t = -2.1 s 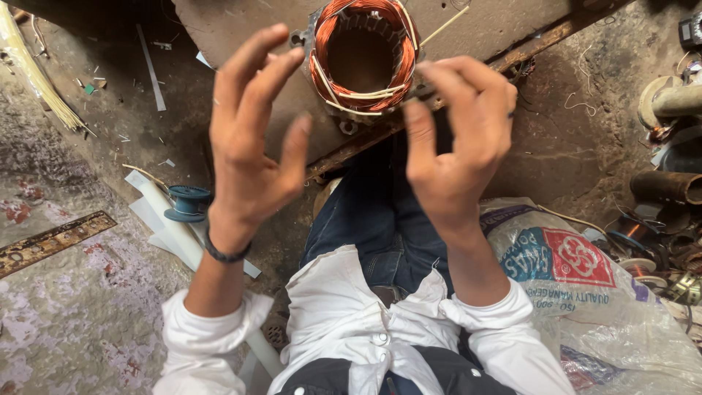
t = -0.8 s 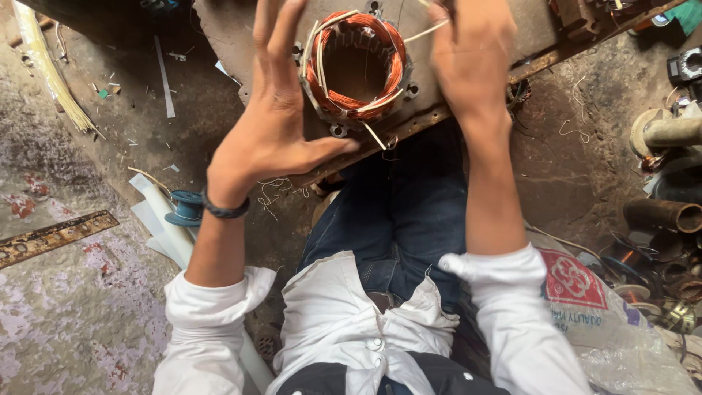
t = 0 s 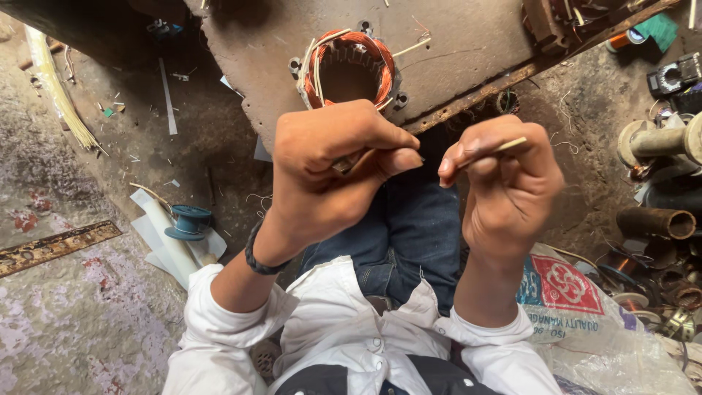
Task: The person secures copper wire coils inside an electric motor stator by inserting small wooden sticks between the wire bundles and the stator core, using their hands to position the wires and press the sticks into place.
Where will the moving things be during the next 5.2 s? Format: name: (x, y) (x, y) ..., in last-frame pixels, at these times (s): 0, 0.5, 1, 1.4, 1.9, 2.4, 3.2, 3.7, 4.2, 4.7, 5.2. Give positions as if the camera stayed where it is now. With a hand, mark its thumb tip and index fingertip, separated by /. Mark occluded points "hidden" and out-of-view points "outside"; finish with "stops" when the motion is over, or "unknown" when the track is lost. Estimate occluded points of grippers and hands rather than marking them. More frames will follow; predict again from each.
thin cream-colored stick: (496, 150) (518, 196) (488, 192) (466, 186) (446, 182) (442, 178) (478, 183) (467, 186) (394, 181) (334, 146) (334, 146)
left hand: (417, 153)/(405, 144) (443, 192)/(431, 184) (431, 187)/(424, 181) (447, 196)/(448, 139) (420, 185)/(405, 165) (420, 187)/(401, 172) (407, 192)/(422, 181) (423, 185)/(428, 153) (431, 239)/(433, 219) (355, 162)/(302, 130) (351, 202)/(359, 191)
right hand: (479, 154)/(475, 155) (500, 183)/(520, 177) (477, 176)/(495, 174) (459, 171)/(470, 175) (437, 171)/(446, 176) (429, 172)/(441, 170) (451, 178)/(446, 176) (448, 173)/(463, 173) (389, 182)/(392, 164) (400, 103)/(406, 83) (395, 211)/(391, 209)

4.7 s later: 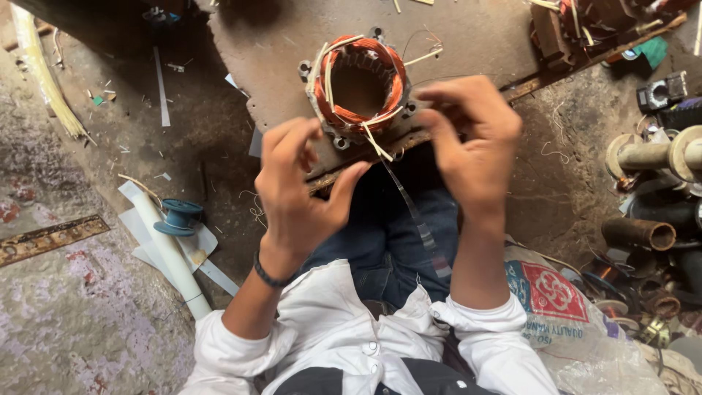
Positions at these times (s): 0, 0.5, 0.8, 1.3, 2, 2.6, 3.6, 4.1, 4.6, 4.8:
left hand: (364, 162)/(315, 127) (355, 202)/(365, 191) (351, 221)/(369, 204) (337, 154)/(339, 136) (397, 146)/(408, 137) (400, 149)/(410, 139) (385, 156)/(392, 147) (387, 161)/(392, 152) (387, 166)/(391, 153) (381, 166)/(390, 155)
right hand: (412, 105)/(420, 85) (401, 212)/(398, 211) (358, 200)/(362, 162) (447, 86)/(443, 84) (445, 142)/(435, 142) (421, 148)/(423, 140) (417, 154)/(421, 156) (418, 161)/(423, 157) (417, 159)/(422, 157) (418, 163)/(422, 164)

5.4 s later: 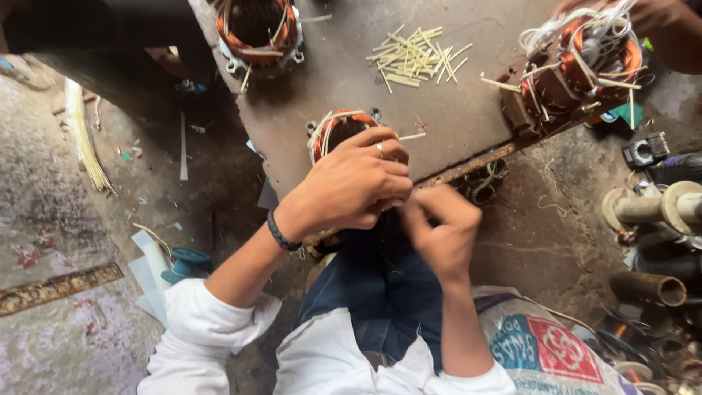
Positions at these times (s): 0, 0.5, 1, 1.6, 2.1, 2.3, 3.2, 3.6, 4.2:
left hand: (380, 210)/(389, 201) (389, 212)/(395, 196) (384, 203)/(388, 198) (383, 204)/(379, 200) (383, 202)/(380, 199) (385, 202)/(385, 200) (384, 201)/(381, 197) (383, 199)/(380, 197) (385, 201)/(400, 187)
right hand: (407, 210)/(410, 212) (439, 213)/(451, 194) (408, 204)/(410, 201) (412, 205)/(414, 205) (410, 205)/(413, 205) (406, 206)/(410, 203) (407, 212)/(408, 213) (409, 199)/(411, 199) (391, 221)/(390, 208)

